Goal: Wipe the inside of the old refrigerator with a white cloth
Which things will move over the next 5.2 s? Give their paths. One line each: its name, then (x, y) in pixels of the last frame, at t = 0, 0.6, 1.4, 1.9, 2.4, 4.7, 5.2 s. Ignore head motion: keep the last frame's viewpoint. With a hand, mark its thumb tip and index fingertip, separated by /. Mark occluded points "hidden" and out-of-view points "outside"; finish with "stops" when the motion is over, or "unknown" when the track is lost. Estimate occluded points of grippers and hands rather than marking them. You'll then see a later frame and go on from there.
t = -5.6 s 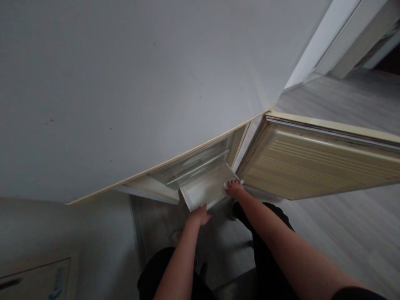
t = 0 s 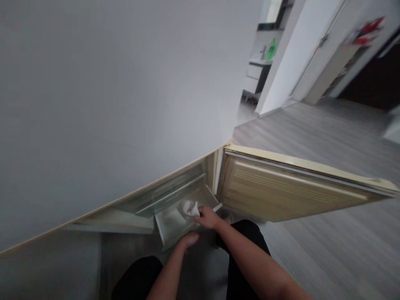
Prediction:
white plastic refrigerator drawer: hidden (187, 217) (185, 215) (181, 205) hidden (178, 203) (178, 203)
white cloth: (190, 209) (254, 251) (248, 252) (263, 246) (283, 249) hidden hidden
right hand: (196, 220)/(198, 221) (265, 274)/(255, 253) (258, 267)/(246, 249) (274, 260)/(267, 246) (287, 259)/(284, 259) (220, 263)/(215, 263) unknown

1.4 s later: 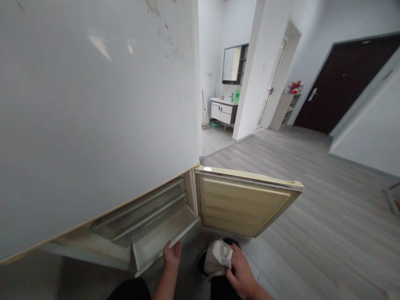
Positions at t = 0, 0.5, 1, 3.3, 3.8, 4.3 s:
white plastic refrigerator drawer: (165, 238) (161, 228) hidden (158, 227) stops
white cloth: (218, 257) (235, 253) (252, 253) hidden hidden hidden
left hand: (172, 240)/(173, 238) (163, 221)/(166, 222) unknown
right hand: (226, 269)/(216, 254) (244, 264)/(239, 252) (254, 260)/(254, 263) (193, 271)/(188, 272) unknown

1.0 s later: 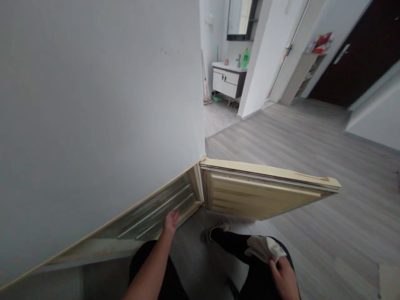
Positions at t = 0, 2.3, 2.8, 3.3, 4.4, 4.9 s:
white cloth: (264, 248) hidden hidden hidden outside (206, 294)
right hand: (268, 257)/(266, 257) (205, 273)/(200, 275) unknown

